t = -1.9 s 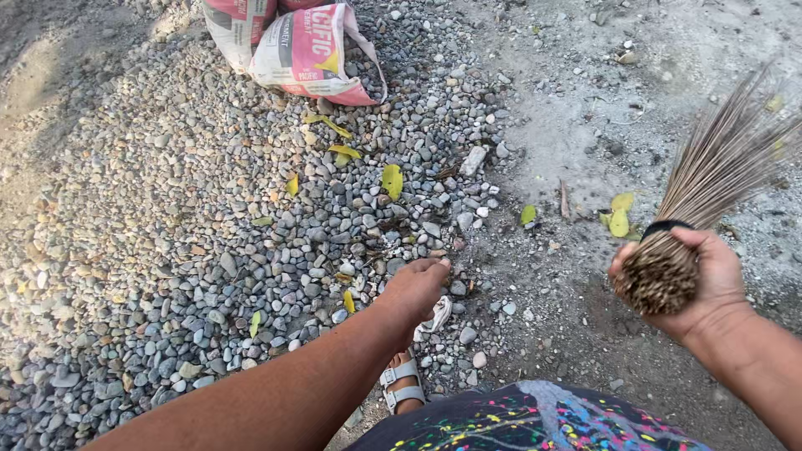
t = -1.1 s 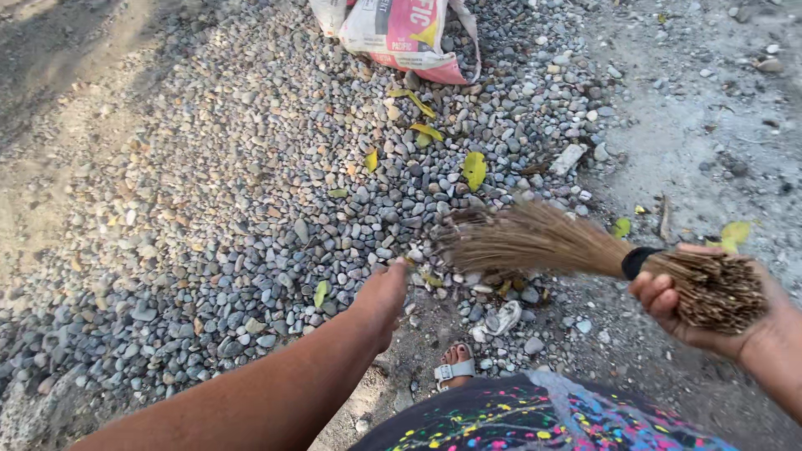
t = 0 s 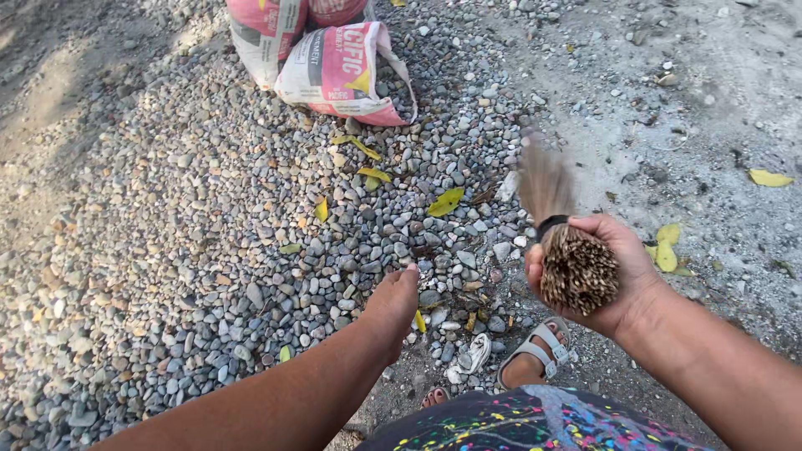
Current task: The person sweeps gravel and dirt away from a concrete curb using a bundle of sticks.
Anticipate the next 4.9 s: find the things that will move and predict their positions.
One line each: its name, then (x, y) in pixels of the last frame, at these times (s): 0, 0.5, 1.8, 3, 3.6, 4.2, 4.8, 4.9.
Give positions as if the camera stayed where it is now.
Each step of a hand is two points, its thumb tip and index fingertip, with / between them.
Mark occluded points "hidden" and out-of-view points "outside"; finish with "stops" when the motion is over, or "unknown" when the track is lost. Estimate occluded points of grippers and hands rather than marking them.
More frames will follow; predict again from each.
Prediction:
stick broom with black band: (554, 223) (707, 212) (494, 45) (604, 39) (616, 28) (759, 113) outside outside
broad yellow-green leaf: (445, 202) (445, 202) (445, 202) (445, 202) (635, 63) (745, 63) stops
left hand: (411, 268)/(407, 275) (497, 183)/(487, 195) (462, 61)/(437, 80) (466, 40)/(458, 65) (483, 19)/(471, 43) (570, 40)/(546, 63) (772, 63)/(730, 80) outside/(768, 88)
right hand: (573, 221)/(546, 233) (780, 217)/(717, 220) (524, 41)/(510, 60) (611, 56)/(595, 79) (616, 39)/(603, 59) (773, 119)/(738, 143) outside outside

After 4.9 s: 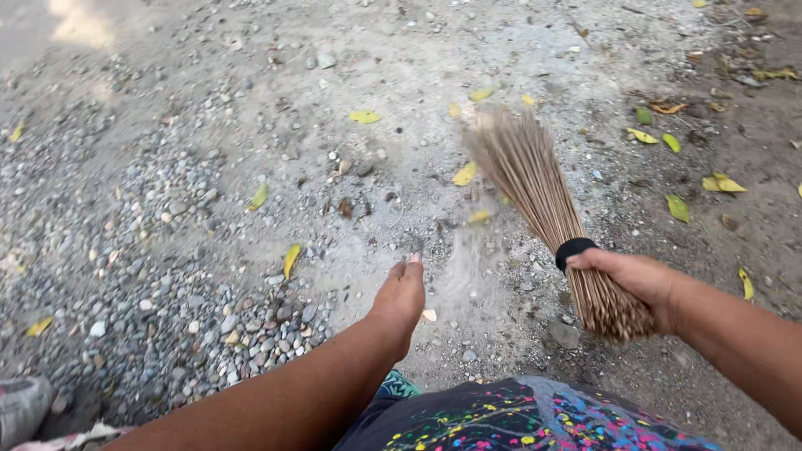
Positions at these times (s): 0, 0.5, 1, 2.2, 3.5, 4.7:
stick broom with black band: (558, 225) (708, 403) (469, 211) (764, 266) (801, 150) (699, 64)
left hand: (415, 261)/(403, 263) (488, 176)/(486, 192) (441, 154)/(439, 169) (602, 137)/(585, 154) (797, 103)/(790, 120) (659, 81)/(644, 99)
right hand: (575, 263)/(572, 285) (724, 420)/(681, 428) (490, 212)/(465, 224) (743, 267)/(733, 287) outside (724, 65)/(695, 81)

